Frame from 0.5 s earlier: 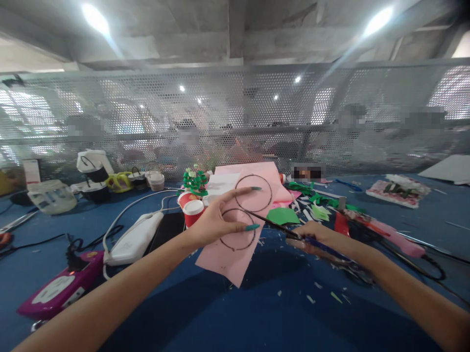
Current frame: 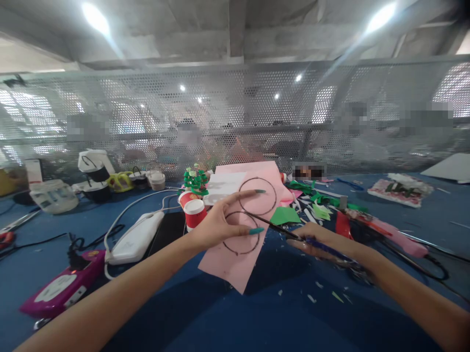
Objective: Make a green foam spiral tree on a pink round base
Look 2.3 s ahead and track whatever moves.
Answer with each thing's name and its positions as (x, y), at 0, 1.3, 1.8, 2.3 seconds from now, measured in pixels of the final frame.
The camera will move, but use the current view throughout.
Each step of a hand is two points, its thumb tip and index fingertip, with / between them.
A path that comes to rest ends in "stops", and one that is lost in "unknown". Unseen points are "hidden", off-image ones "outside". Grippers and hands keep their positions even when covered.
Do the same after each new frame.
pink sheet with drawn circles: (241, 229) (245, 232) (246, 238) (245, 250)
left hand: (256, 233)/(257, 192) (261, 239)/(263, 196) (253, 225)/(258, 195) (257, 236)/(263, 204)
right hand: (288, 245)/(310, 247) (288, 250)/(302, 253) unknown

